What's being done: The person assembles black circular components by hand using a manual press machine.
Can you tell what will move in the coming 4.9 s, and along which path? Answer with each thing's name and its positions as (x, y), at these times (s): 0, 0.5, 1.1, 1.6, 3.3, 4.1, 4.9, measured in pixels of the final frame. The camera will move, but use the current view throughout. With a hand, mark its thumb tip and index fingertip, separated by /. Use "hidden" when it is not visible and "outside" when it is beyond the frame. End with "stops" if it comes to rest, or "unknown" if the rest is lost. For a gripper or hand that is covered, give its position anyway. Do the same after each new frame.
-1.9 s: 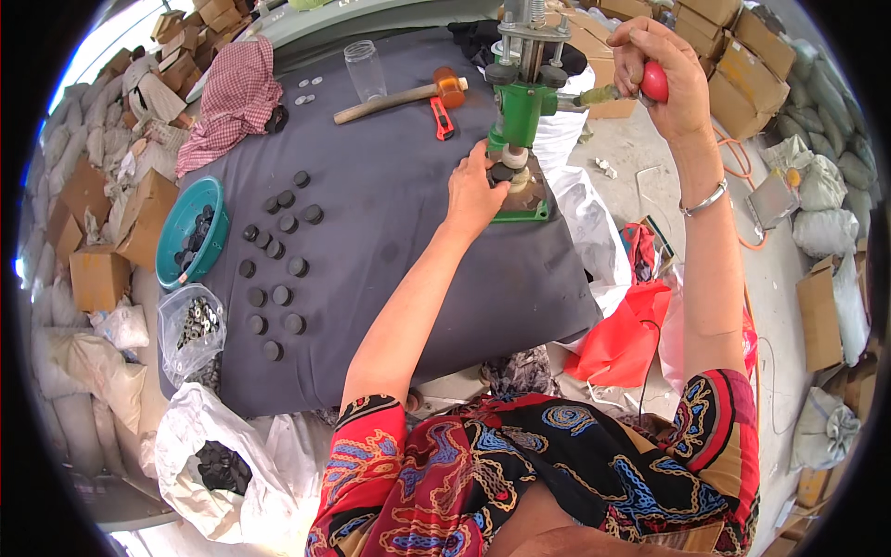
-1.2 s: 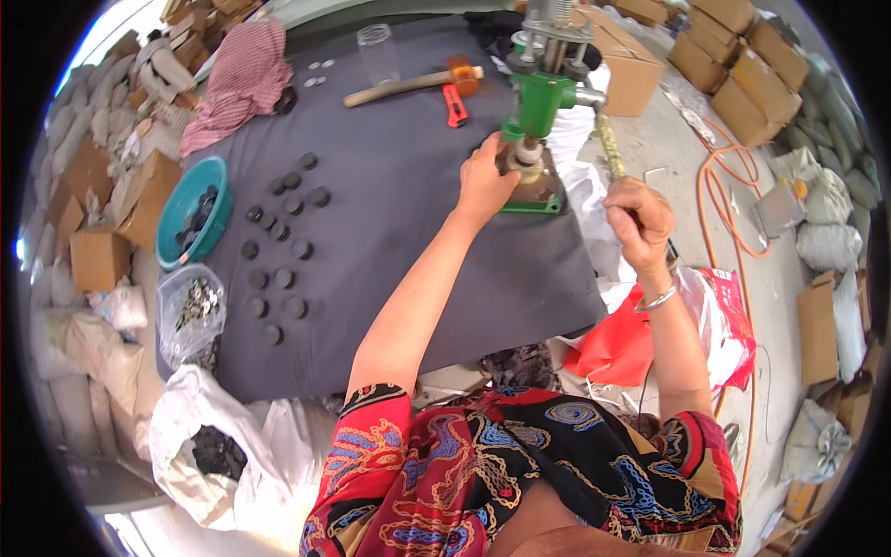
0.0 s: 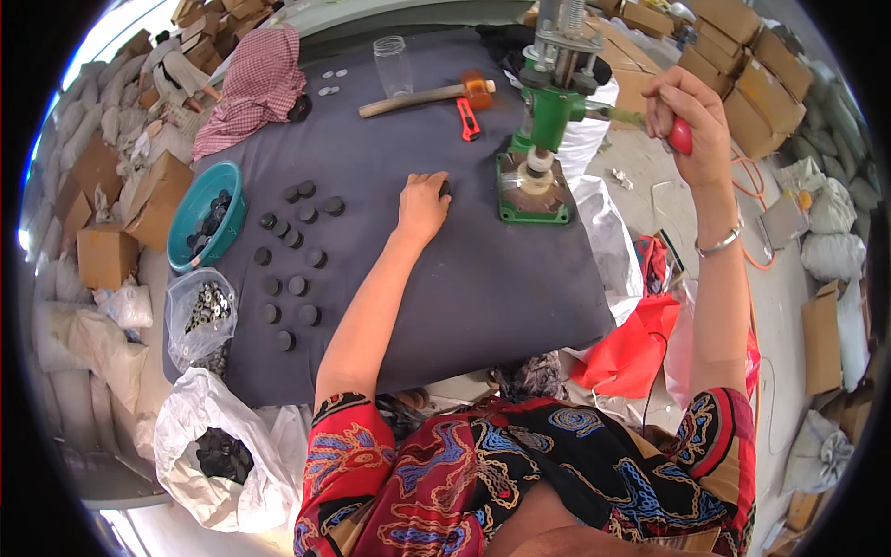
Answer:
press lever with red knob: (646, 123) (645, 120) (647, 135) (624, 165) (646, 115) (645, 129) (634, 130)
black round cap: (444, 188) (521, 177) (536, 173) hidden hidden hidden hidden
black round cap: (334, 206) (334, 206) (334, 206) (334, 206) (523, 173) (534, 170) hidden
left hand: (446, 200)/(444, 178) (521, 188)/(507, 145) (546, 180)/(518, 140) (406, 178)/(393, 160) (528, 186)/(508, 143) (543, 178)/(509, 133) (322, 315)/(306, 298)
right hand: (666, 90)/(648, 92) (664, 84)/(645, 87) (664, 114)/(647, 117) (622, 202)/(622, 203) (662, 72)/(644, 78) (657, 110)/(643, 116) (657, 104)/(644, 108)

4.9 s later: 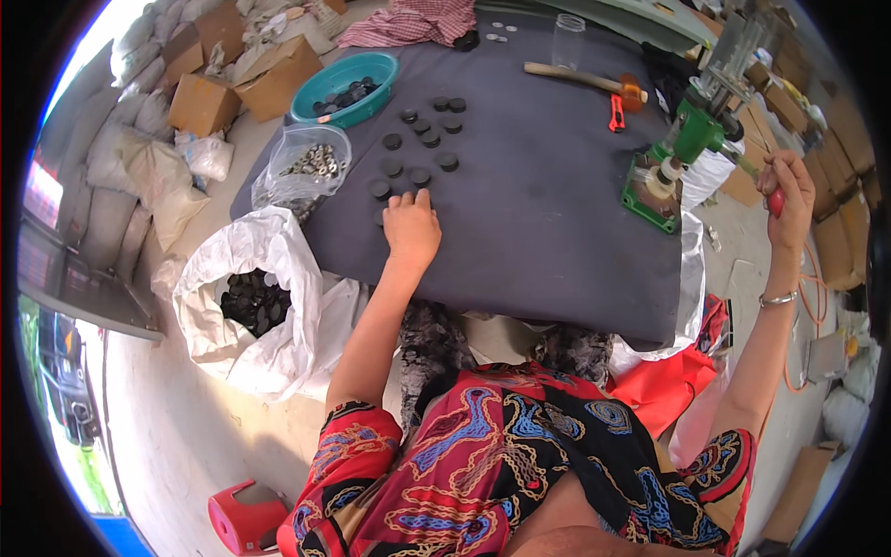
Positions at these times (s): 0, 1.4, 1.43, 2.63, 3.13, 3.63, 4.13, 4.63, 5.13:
press lever with red knob: (755, 173) (765, 160) (767, 162) (757, 174) (772, 171) (767, 162) (768, 162) (731, 201) (761, 169)
black round cap: (419, 175) (419, 175) (419, 175) hidden (472, 197) (640, 175) (663, 174) hidden hidden
left hand: (428, 212)/(422, 191) (663, 185)/(652, 135) (664, 185)/(651, 135) (435, 186)/(425, 166) (481, 207)/(476, 185) (636, 192)/(634, 148) (665, 189)/(652, 142) (618, 184)/(614, 143) (393, 222)/(381, 204)
right hand: (777, 161)/(767, 159) (789, 138)/(776, 136) (789, 138)/(776, 137) (779, 160)/(767, 158) (797, 152)/(788, 143) (791, 134)/(779, 132) (790, 136)/(777, 136) (714, 230)/(715, 233) (785, 147)/(775, 147)

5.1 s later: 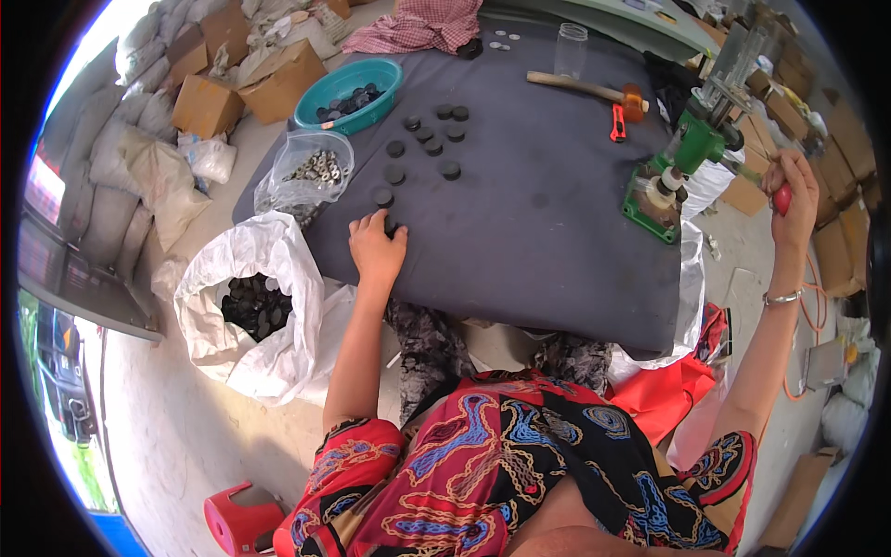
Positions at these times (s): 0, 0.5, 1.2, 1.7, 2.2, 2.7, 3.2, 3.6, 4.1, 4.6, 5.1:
press lever with red knob: (760, 180) (763, 171) (767, 174) (730, 208) (762, 175) (760, 170) (765, 175) (731, 210) (760, 177) stops
black round cap: (388, 226) (581, 174) (661, 186) hidden hidden hidden hidden hidden hidden hidden hidden
black round cap: (383, 196) (383, 196) (383, 196) (383, 196) (385, 198) (600, 183) (661, 183) hidden hidden hidden hidden
black round cap: (450, 170) (450, 170) (450, 170) (450, 170) (450, 170) (450, 170) (450, 170) (450, 170) (448, 169) (565, 165) (658, 181)
left hand: (395, 229)/(383, 211) (588, 193)/(579, 148) (668, 201)/(653, 152) (619, 193)/(612, 143) (393, 204)/(378, 186) (599, 196)/(596, 157) (660, 197)/(653, 154) (650, 195)/(643, 149) (448, 178)/(438, 155) (567, 179)/(559, 140) (659, 193)/(652, 145)
right hand: (784, 157)/(774, 157) (788, 140)/(777, 141) (789, 150)/(778, 151) (713, 239)/(715, 243) (787, 147)/(776, 148) (786, 142)/(775, 141) (788, 154)/(776, 155) (722, 240)/(718, 244) (782, 151)/(770, 153) (789, 143)/(777, 145) (788, 151)/(777, 152)

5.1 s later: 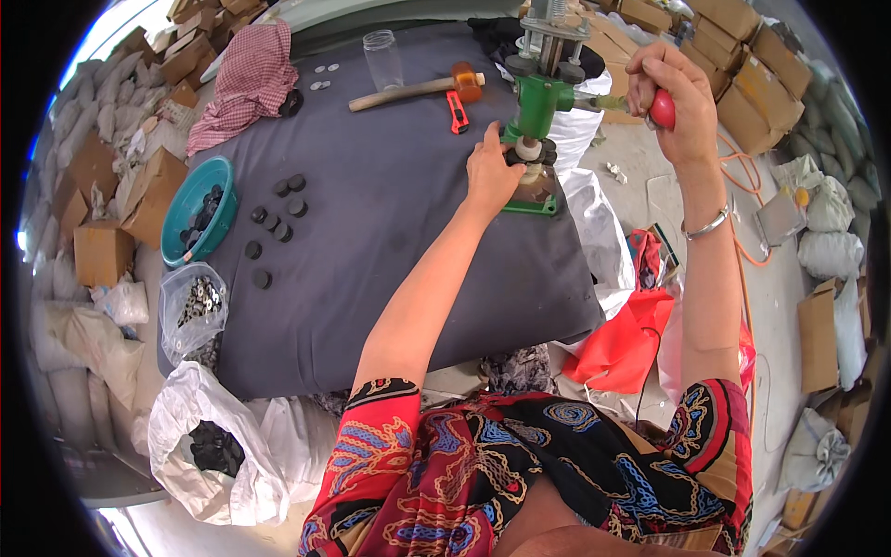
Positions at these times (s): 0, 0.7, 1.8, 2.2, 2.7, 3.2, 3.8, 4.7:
press lever with red knob: (628, 104) (608, 159) (623, 100) (625, 105) (605, 157) (628, 96) (627, 95) (611, 139)
black round cap: (260, 278) (260, 278) (504, 164) (517, 159) hidden hidden hidden hidden
black round cap: (252, 249) (252, 249) (252, 249) (252, 249) (252, 249) (256, 246) (418, 181) (512, 159)
left hand: (522, 166)/(494, 121) (394, 200)/(377, 175) (509, 176)/(492, 137) (527, 168)/(500, 129) (451, 184)/(435, 153) (264, 249)/(244, 239) (428, 192)/(403, 156) (526, 168)/(493, 129)
right hand: (650, 64)/(635, 71) (604, 191)/(606, 195) (644, 49)/(629, 61) (647, 64)/(632, 75) (599, 195)/(602, 198) (642, 39)/(629, 51) (647, 40)/(630, 48) (617, 154)/(611, 158)

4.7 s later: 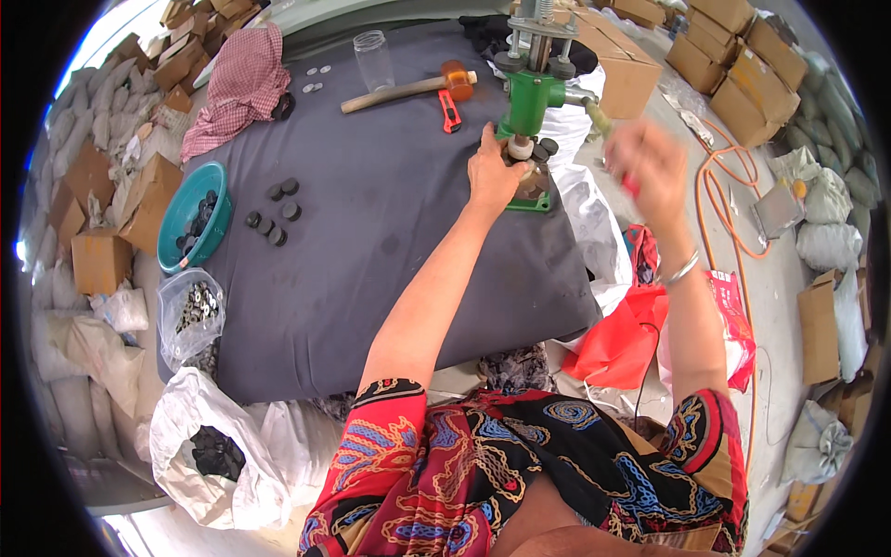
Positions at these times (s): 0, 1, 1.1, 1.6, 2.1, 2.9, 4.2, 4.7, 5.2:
press lever with red knob: (608, 136) (617, 98) (618, 98) (622, 100) (624, 109) (624, 99) (614, 118) (608, 144) (622, 86)
black round cap: (277, 237) (281, 228) (313, 215) (509, 158) (517, 157) hidden hidden hidden hidden
black round cap: (265, 226) (265, 226) (265, 226) (265, 226) (265, 226) (271, 222) (512, 157) hidden hidden
left hand: (523, 166)/(490, 126) (292, 231)/(270, 221) (327, 213)/(300, 196) (514, 169)/(494, 124) (529, 166)/(497, 122) (282, 224)/(264, 217) (526, 165)/(494, 125) (349, 186)/(331, 171) (308, 207)/(290, 197)
right hand: (615, 152)/(609, 156) (638, 52)/(623, 61) (639, 54)/(625, 63) (644, 57)/(630, 70) (644, 78)/(628, 87) (644, 51)/(631, 63) (632, 104)/(621, 114) (621, 149)/(618, 159) (638, 25)/(624, 40)

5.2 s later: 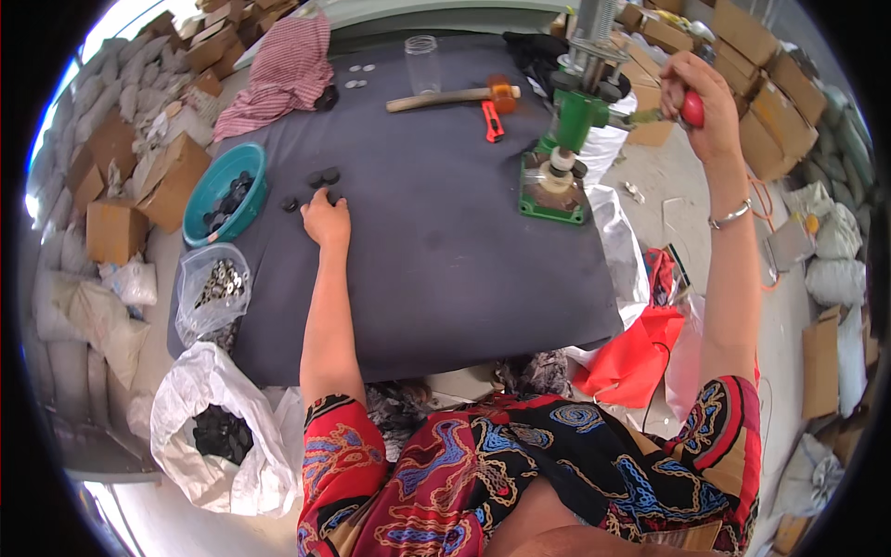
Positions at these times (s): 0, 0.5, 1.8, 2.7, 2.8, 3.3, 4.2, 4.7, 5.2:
press lever with red knob: (660, 114) (660, 115) (665, 117) (658, 113) (666, 114) (665, 113) (650, 156) (661, 112) (665, 111)
black round cap: (334, 196) (544, 173) hidden hidden hidden hidden hidden hidden hidden
black round cap: (290, 203) (290, 203) (291, 204) (297, 195) (382, 167) (550, 170) hidden hidden hidden
black round cap: (315, 180) (315, 180) (315, 180) (315, 180) (315, 180) (315, 180) (315, 180) (317, 180) (491, 160)
left hand: (344, 200)/(327, 188) (545, 185)/(532, 146) (298, 207)/(279, 199) (312, 193)/(299, 185) (392, 172)/(374, 153) (552, 182)/(539, 141) (382, 175)/(370, 160) (325, 186)/(310, 173) (489, 174)/(473, 140)
right hand: (678, 62)/(665, 74) (681, 65)/(665, 77) (688, 69)/(676, 81) (681, 62)/(666, 74) (688, 65)/(672, 77) (685, 65)/(669, 76) (664, 158)/(660, 166) (685, 62)/(672, 75) (685, 60)/(671, 73)

